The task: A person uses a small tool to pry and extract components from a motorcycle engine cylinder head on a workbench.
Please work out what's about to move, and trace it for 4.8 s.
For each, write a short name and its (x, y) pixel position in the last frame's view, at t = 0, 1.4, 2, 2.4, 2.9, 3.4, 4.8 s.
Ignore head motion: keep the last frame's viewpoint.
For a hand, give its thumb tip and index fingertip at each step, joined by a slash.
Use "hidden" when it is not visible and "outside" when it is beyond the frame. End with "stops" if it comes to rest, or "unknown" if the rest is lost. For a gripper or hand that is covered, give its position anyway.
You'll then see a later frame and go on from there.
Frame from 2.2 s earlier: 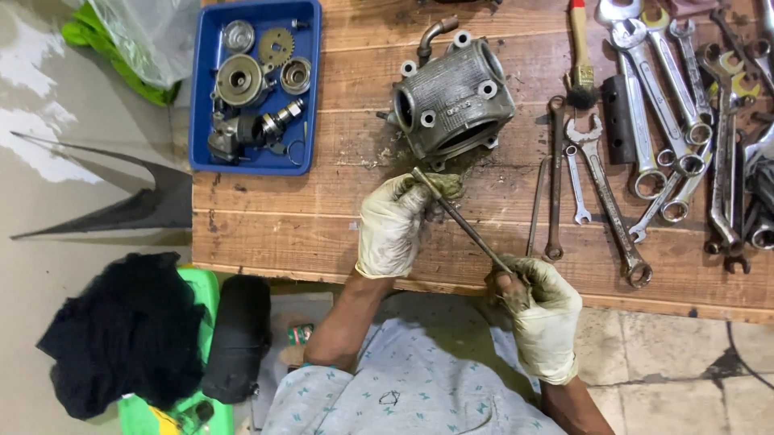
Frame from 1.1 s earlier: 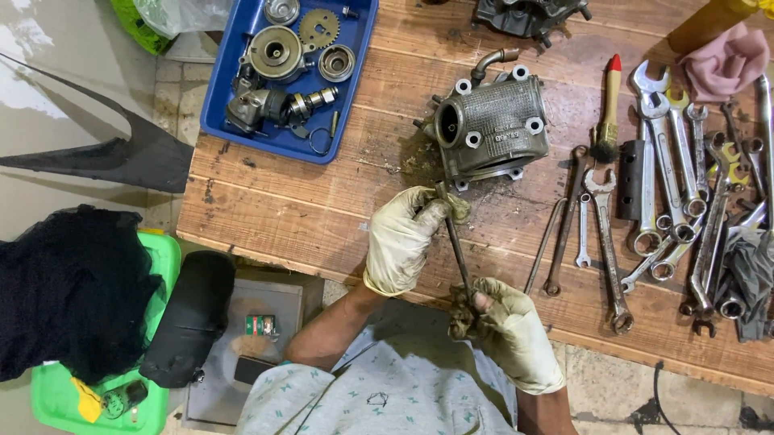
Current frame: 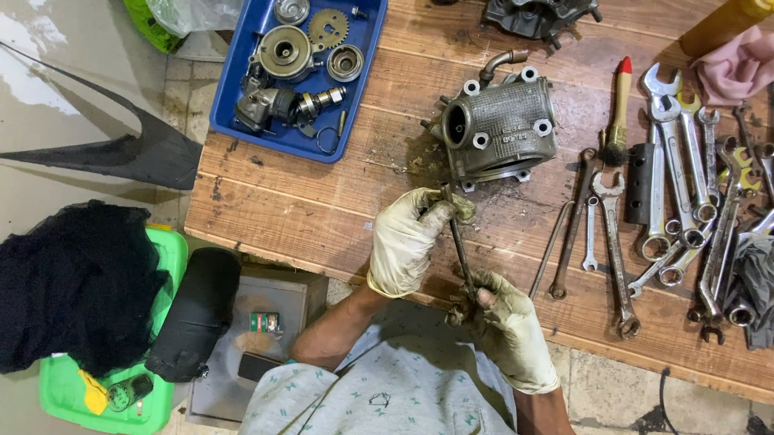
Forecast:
long dark metal bolt tool: (461, 251) (452, 251) (445, 249) (446, 251) (443, 251) (453, 254) (490, 234)
short steel rocker shaft pin: (447, 193) (447, 192) (439, 187) (437, 190) (436, 188) (395, 159) (339, 122)
left hand: (447, 204)/(452, 201) (448, 203)/(453, 201) (437, 199)/(439, 194) (439, 202)/(440, 197) (437, 200)/(438, 198) (396, 175)/(392, 182) (499, 170)/(461, 91)
right hand: (485, 295)/(477, 273) (453, 292)/(449, 293) (455, 291)/(444, 290) (446, 297)/(455, 291) (439, 297)/(454, 295) (460, 295)/(451, 280) (501, 277)/(511, 264)

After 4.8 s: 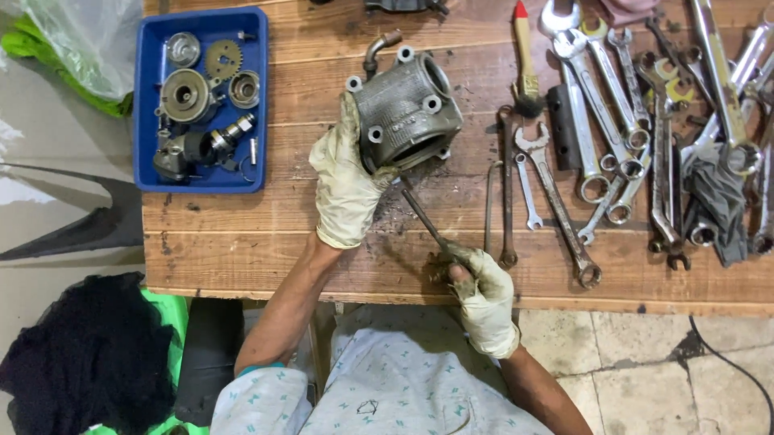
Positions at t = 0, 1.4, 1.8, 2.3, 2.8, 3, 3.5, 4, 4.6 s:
grey engine cylinder head: (404, 114) (407, 111) (405, 118) (407, 115) (400, 112) (399, 111) (398, 110) (388, 100) (400, 88)
long dark metal bolt tool: (427, 222) (539, 177) (536, 169) (532, 175) (529, 177) (528, 174) (527, 168) hidden hidden
left hand: (411, 159)/(348, 93) (403, 149)/(339, 103) (404, 147)/(341, 104) (408, 146)/(346, 96) (385, 137)/(346, 71) (382, 141)/(349, 71) (374, 130)/(346, 70) (366, 110)/(351, 35) (392, 80)/(382, 15)
right hand: (449, 263)/(456, 247) (543, 216)/(543, 208) (532, 215)/(532, 207) (527, 223)/(529, 208) (509, 224)/(513, 214) (506, 226)/(511, 215) (506, 227)/(509, 216) (459, 110)/(460, 53) (454, 106)/(463, 68)

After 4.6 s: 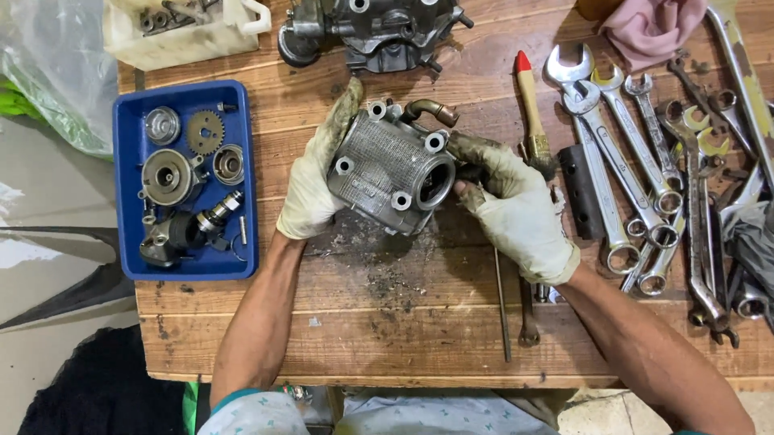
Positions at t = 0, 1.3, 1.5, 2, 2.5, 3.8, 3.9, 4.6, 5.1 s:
left hand: (381, 158)/(363, 94) (363, 156)/(362, 124) (366, 155)/(360, 122) (360, 164)/(327, 106) (364, 182)/(353, 115) (371, 167)/(345, 112) (359, 154)/(341, 111) (308, 147)/(319, 134) (329, 148)/(326, 125)
right hand: (452, 179)/(459, 137) (474, 178)/(470, 150) (472, 178)/(471, 153) (468, 176)/(468, 156) (470, 186)/(473, 153) (469, 183)/(463, 144) (471, 179)/(463, 141) (466, 187)/(457, 145) (476, 171)/(469, 146)

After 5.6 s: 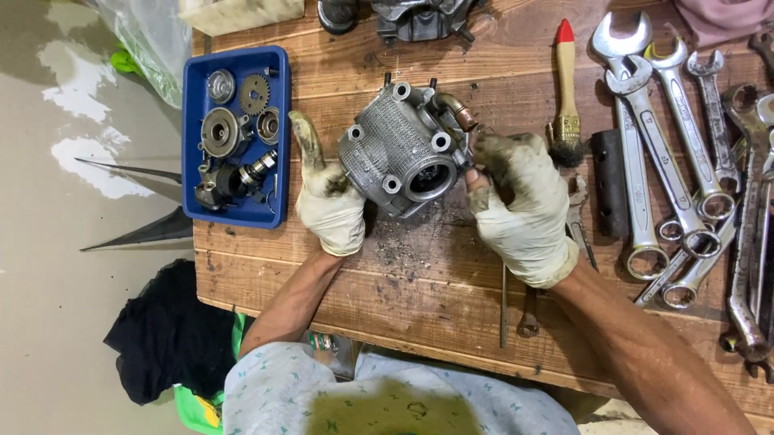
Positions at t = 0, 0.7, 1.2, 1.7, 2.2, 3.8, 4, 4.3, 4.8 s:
grey engine cylinder head: (402, 150) (403, 147) (412, 141) (410, 140) (421, 140) (408, 132) (426, 135) (409, 140) (394, 145)
left hand: (364, 174)/(350, 168) (404, 173)/(376, 146) (410, 197)/(398, 174) (415, 210)/(416, 192) (411, 211)/(424, 199) (330, 140)/(338, 148) (426, 159)/(395, 92) (470, 185)/(451, 107) (424, 176)/(387, 104)
right hand: (473, 165)/(474, 150) (447, 182)/(440, 175) (435, 191)/(444, 185) (427, 184)/(425, 182) (434, 188)/(445, 176) (232, 165)/(191, 129) (298, 150)/(282, 116) (433, 153)/(455, 134) (432, 202)/(431, 156)

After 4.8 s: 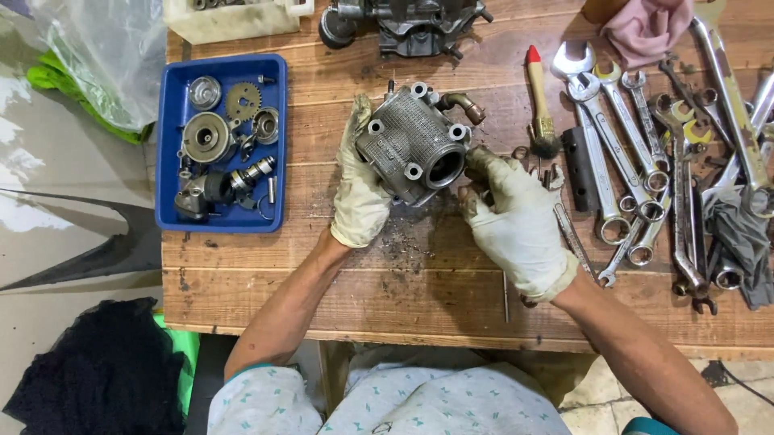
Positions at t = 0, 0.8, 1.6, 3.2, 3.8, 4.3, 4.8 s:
grey engine cylinder head: (414, 144) (427, 173) stops
small metal rocker arm: hidden hidden hidden (348, 219) (252, 79) (259, 99) (259, 99)
left hand: (440, 171)/(409, 107) (414, 271)/(409, 229) (402, 185)/(388, 176) (311, 230)/(301, 205) (228, 69)/(223, 68) (182, 106)/(194, 92) (395, 203)/(377, 124)
right hand: (457, 189)/(458, 148) (477, 156)/(484, 98) (447, 220)/(433, 207) (444, 230)/(432, 217) (443, 230)/(432, 217) (445, 229)/(434, 212) (440, 235)/(442, 189)

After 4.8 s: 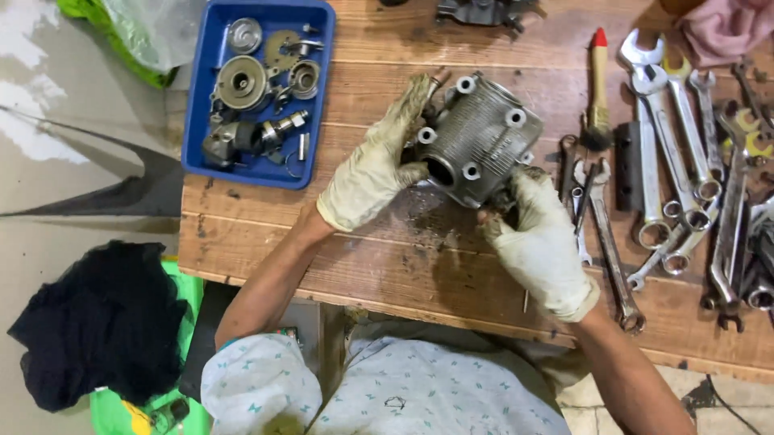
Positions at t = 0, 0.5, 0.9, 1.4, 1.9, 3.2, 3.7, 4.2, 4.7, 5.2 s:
grey engine cylinder head: (478, 139) (489, 139) (510, 120) (517, 100) (519, 86) (525, 57) (521, 56) (530, 55) (529, 63) (545, 77)
left hand: (440, 168)/(436, 80) (447, 152)/(450, 93) (475, 109)/(469, 59) (491, 84)/(475, 15) (494, 51)/outside (500, 9)/(513, 5) (483, 7)/(486, 15) (508, 30)/(516, 13) (521, 19)/(535, 7) (518, 20)/(523, 27)
right hand: (478, 209)/(489, 161) (505, 182)/(498, 163) (542, 124)/(536, 123) (555, 63)/(546, 98) (563, 30)/(559, 67) outside/(580, 29) outside/(574, 27) (543, 154)/(538, 128) (471, 160)/(492, 121) (519, 212)/(541, 168)

